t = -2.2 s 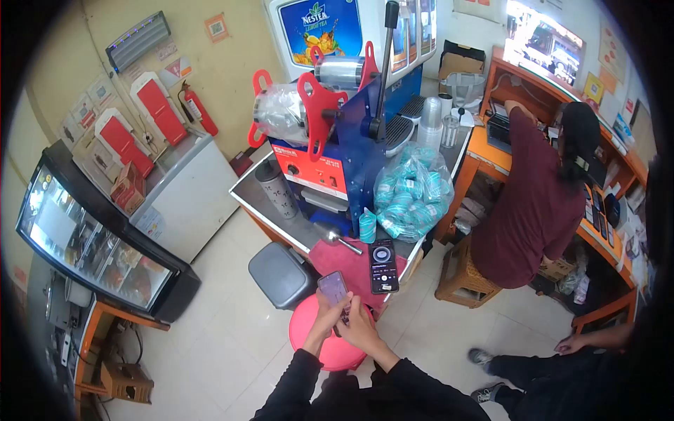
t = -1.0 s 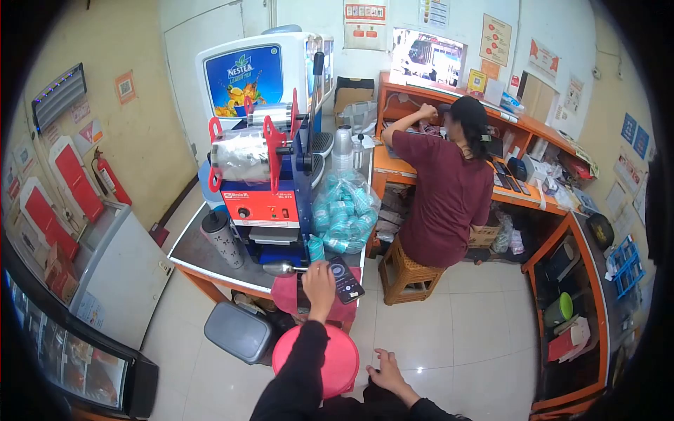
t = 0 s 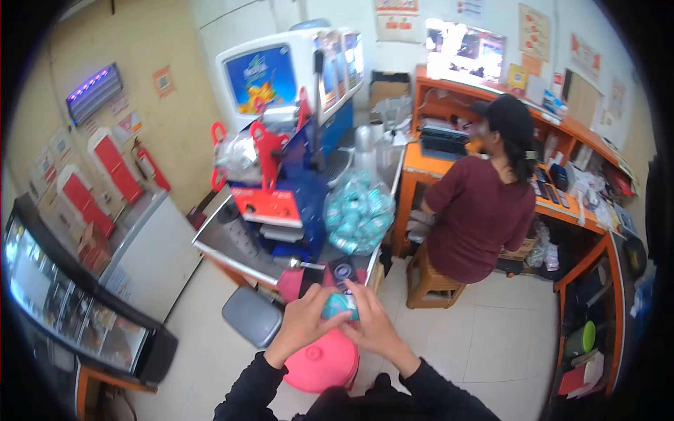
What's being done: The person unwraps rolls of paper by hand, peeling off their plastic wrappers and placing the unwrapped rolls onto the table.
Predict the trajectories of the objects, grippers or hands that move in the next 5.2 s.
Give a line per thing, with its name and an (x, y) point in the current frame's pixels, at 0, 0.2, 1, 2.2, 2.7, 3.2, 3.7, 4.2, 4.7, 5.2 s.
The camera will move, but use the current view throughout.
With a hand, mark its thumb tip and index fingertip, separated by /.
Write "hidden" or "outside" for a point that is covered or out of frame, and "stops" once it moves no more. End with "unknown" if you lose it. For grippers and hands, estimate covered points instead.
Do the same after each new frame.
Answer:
paper roll: (340, 306) (326, 327) (258, 373) (245, 314) (220, 317) (225, 342) (211, 325) (209, 318) stops
teal plastic wrapper: (340, 306) (326, 327) (258, 373) (246, 313) (221, 316) (225, 341) (212, 324) (208, 316) (211, 320) (205, 318)
left hand: (346, 314)/(337, 292) (314, 333)/(310, 313) (235, 363)/(243, 366) (215, 334)/(215, 331) (187, 300)/(191, 301) (229, 324)/(229, 325) (205, 312)/(212, 314) (192, 316)/(191, 315) (199, 305)/(202, 308) (192, 311)/(198, 306)
right hand: (341, 318)/(351, 283) (317, 346)/(318, 308) (246, 381)/(250, 362) (230, 315)/(245, 302) (208, 319)/(223, 304) (218, 344)/(228, 336) (203, 329)/(214, 321) (199, 326)/(209, 311) (204, 332)/(212, 311) (190, 322)/(197, 317)

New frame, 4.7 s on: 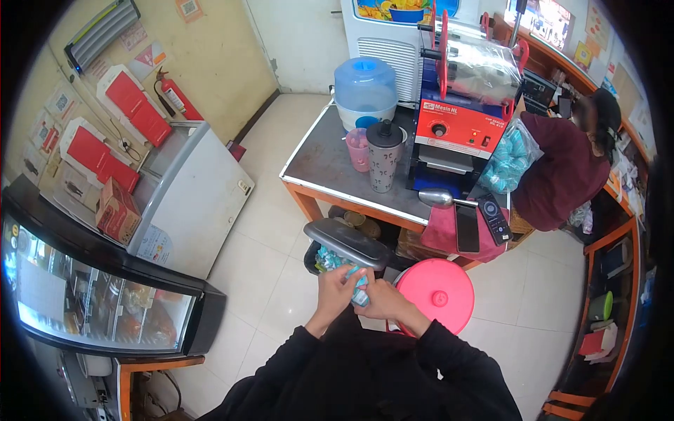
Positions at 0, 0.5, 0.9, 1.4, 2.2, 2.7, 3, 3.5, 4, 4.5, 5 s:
paper roll: (358, 287) (368, 290) (362, 305) (369, 303) (368, 306) (358, 303) (353, 298) (349, 284) (345, 206) (332, 162) (331, 162)
teal plastic wrapper: (357, 285) (364, 287) (340, 265) (350, 276) (363, 300) (353, 295) (348, 289) (322, 269) (312, 258) hidden hidden
left hand: (361, 270)/(360, 272) (360, 284)/(365, 273) (348, 266)/(355, 269) (353, 295)/(363, 298) (368, 302)/(362, 289) (352, 296)/(354, 284) (347, 290)/(348, 280) (333, 269)/(328, 258) (315, 254)/(317, 259) (317, 257)/(320, 256) (330, 262)/(332, 263)
right hand: (358, 306)/(365, 273) (366, 301)/(362, 290) (359, 320)/(368, 294) (355, 318)/(369, 292) (358, 321)/(380, 271) (354, 316)/(371, 277) (352, 312)/(368, 273) (345, 289)/(357, 273) (338, 208)/(346, 189) (322, 166)/(320, 147) (359, 255)/(337, 270)

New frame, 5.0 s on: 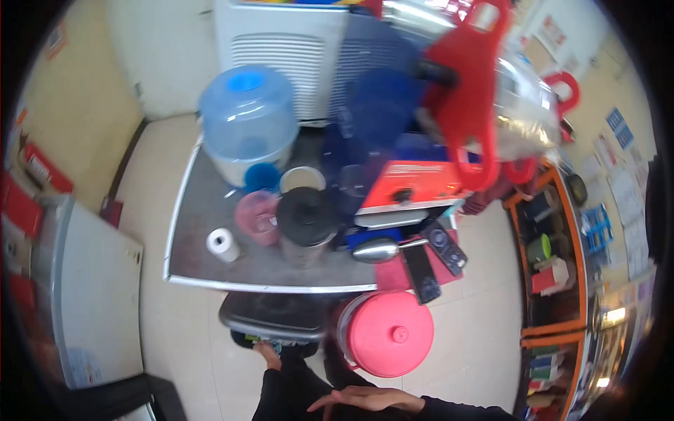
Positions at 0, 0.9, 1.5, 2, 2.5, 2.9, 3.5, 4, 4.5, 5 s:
paper roll: hidden hidden (508, 165) (483, 308) (451, 412) (410, 420) (343, 409) (338, 416) outside outside
teal plastic wrapper: hidden hidden (508, 165) (483, 308) (451, 412) (410, 420) (343, 409) (338, 416) outside outside
left hand: (265, 339)/(267, 339) (359, 365)/(341, 349) outside (348, 403)/(378, 369) outside outside (314, 404)/(315, 400) outside/(331, 406) outside/(344, 414) outside
right hand: (333, 392)/(310, 406) (461, 152)/(463, 148) (499, 170)/(518, 157) (494, 324)/(473, 293) outside/(427, 388) outside/(391, 406) (356, 419)/(339, 412) outside/(348, 400) outside/(353, 420) outside

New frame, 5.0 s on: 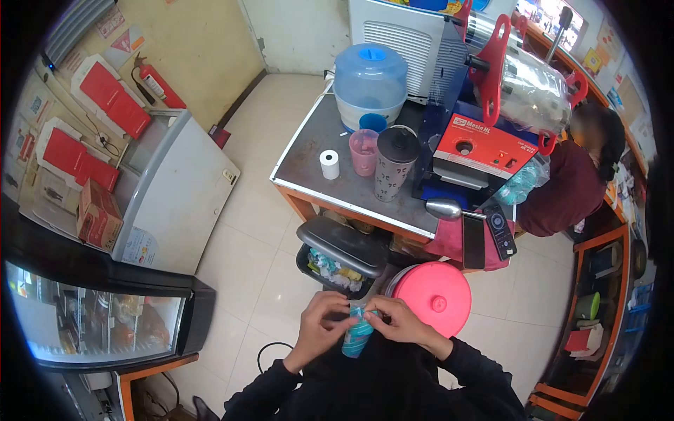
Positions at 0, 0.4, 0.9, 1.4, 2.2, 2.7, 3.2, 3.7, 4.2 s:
paper roll: (358, 333) (359, 332) (360, 333) (364, 298) (387, 291) (378, 277) (363, 279) (357, 278) (340, 252)
teal plastic wrapper: (358, 333) (359, 332) (358, 330) (359, 295) (361, 275) (340, 276) (332, 285) (315, 300) (283, 272)
left hand: (355, 318)/(352, 306) (356, 325)/(354, 320) (336, 313)/(339, 315) (347, 287)/(348, 279) (350, 278)/(350, 275) (350, 267)/(352, 258) (341, 277)/(345, 270) (338, 281)/(343, 279) (300, 266)/(296, 257)
right hand: (366, 318)/(366, 316) (364, 320)/(365, 319) (376, 316)/(377, 318) (350, 315)/(368, 280) (393, 282)/(375, 270) (367, 287)/(383, 263) (356, 286)/(367, 264) (372, 267)/(348, 262) (350, 247)/(346, 236)

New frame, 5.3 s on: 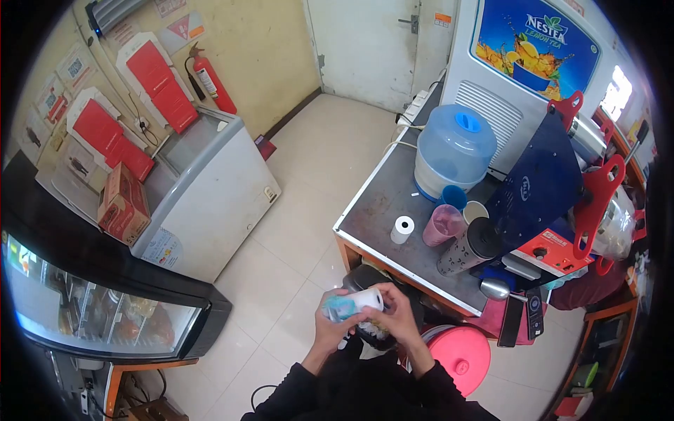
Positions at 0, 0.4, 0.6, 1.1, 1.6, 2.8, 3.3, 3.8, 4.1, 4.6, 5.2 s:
paper roll: (361, 303) (355, 302) (352, 297) (364, 301) (366, 295) (377, 215) (382, 221) stops
paper roll in teal wrapper: hidden hidden hidden hidden hidden hidden hidden hidden hidden (592, 291) (449, 348)
teal plastic wrapper: (339, 308) (332, 311) (312, 308) (327, 301) (312, 305) (336, 317) (353, 330) (365, 339) (365, 333) (363, 324) hidden
left hand: (364, 314)/(347, 295) (354, 316)/(343, 296) (331, 311)/(320, 297) (353, 301)/(347, 277) (344, 299)/(337, 294) (333, 309)/(341, 303) (361, 318)/(363, 326) (374, 333)/(375, 328) (374, 322)/(372, 338) (355, 310)/(362, 317) (442, 365)/(452, 332)
right hand: (364, 310)/(370, 292) (367, 308)/(368, 291) (368, 297)/(373, 284) (375, 318)/(381, 290) (377, 305)/(386, 283) (375, 230)/(374, 210) (597, 302)/(598, 295) (558, 238)/(568, 238) (555, 257)/(563, 256) (586, 284)/(604, 293) (431, 365)/(472, 331)

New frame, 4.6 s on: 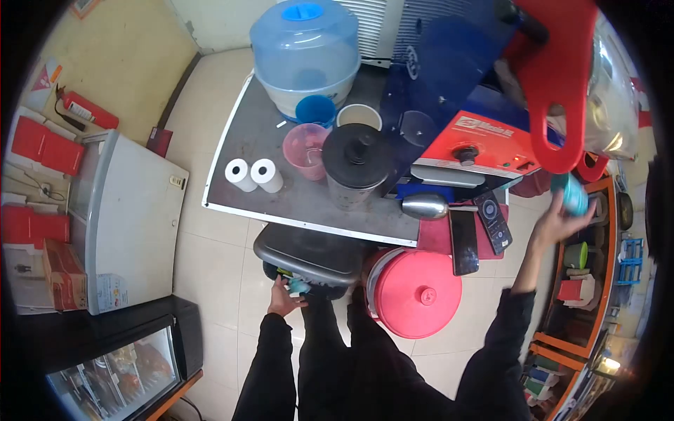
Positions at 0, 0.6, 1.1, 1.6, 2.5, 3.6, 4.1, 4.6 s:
paper roll in teal wrapper: (571, 195) (347, 339) (327, 382) (337, 402) outside outside outside (365, 420)
left hand: (279, 276)/(292, 278) (345, 363)/(344, 317) (335, 390)/(327, 360) (351, 398)/(338, 381) outside/(375, 402) outside (363, 412)/(373, 406) (356, 399)/(352, 399)
right hand: (560, 186)/(590, 196) (335, 360)/(373, 311) (364, 387)/(369, 384) (373, 405)/(378, 399) outside (396, 417)/(396, 411) outside/(383, 416) (382, 405)/(383, 404)

